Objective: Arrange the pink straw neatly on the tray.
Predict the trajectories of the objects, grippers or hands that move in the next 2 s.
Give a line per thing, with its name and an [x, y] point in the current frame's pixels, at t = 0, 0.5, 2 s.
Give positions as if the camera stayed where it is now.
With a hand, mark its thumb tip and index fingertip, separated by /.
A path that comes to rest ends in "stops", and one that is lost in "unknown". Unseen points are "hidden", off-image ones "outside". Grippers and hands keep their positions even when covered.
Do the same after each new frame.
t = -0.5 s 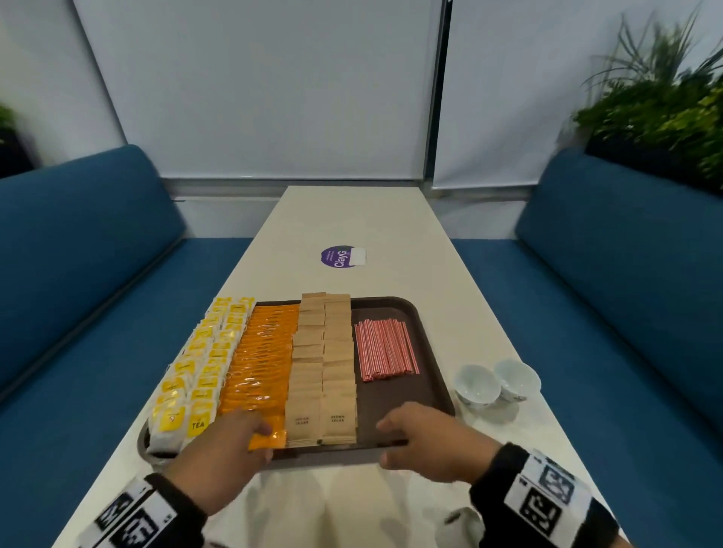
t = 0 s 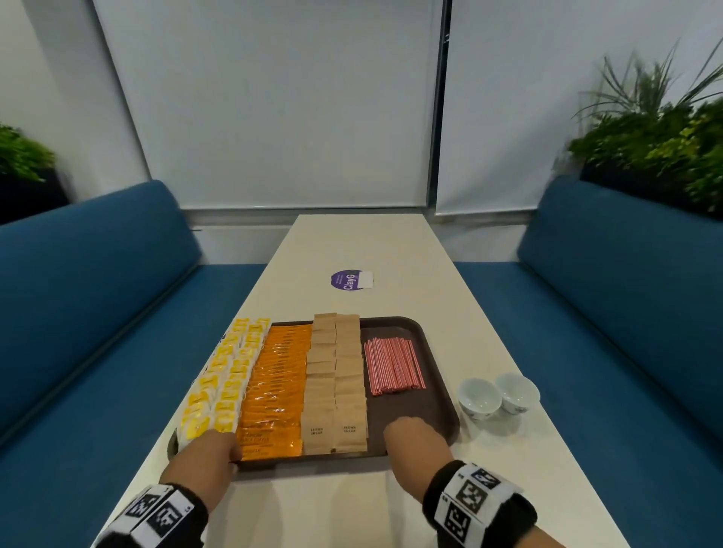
brown tray with packets and pink straws: [322, 386] [317, 355] [353, 330]
left hand: [240, 456]/[247, 455] [247, 408]/[250, 405] [486, 427]/[475, 368]
right hand: [403, 445]/[395, 444] [381, 397]/[377, 400] [521, 405]/[495, 358]

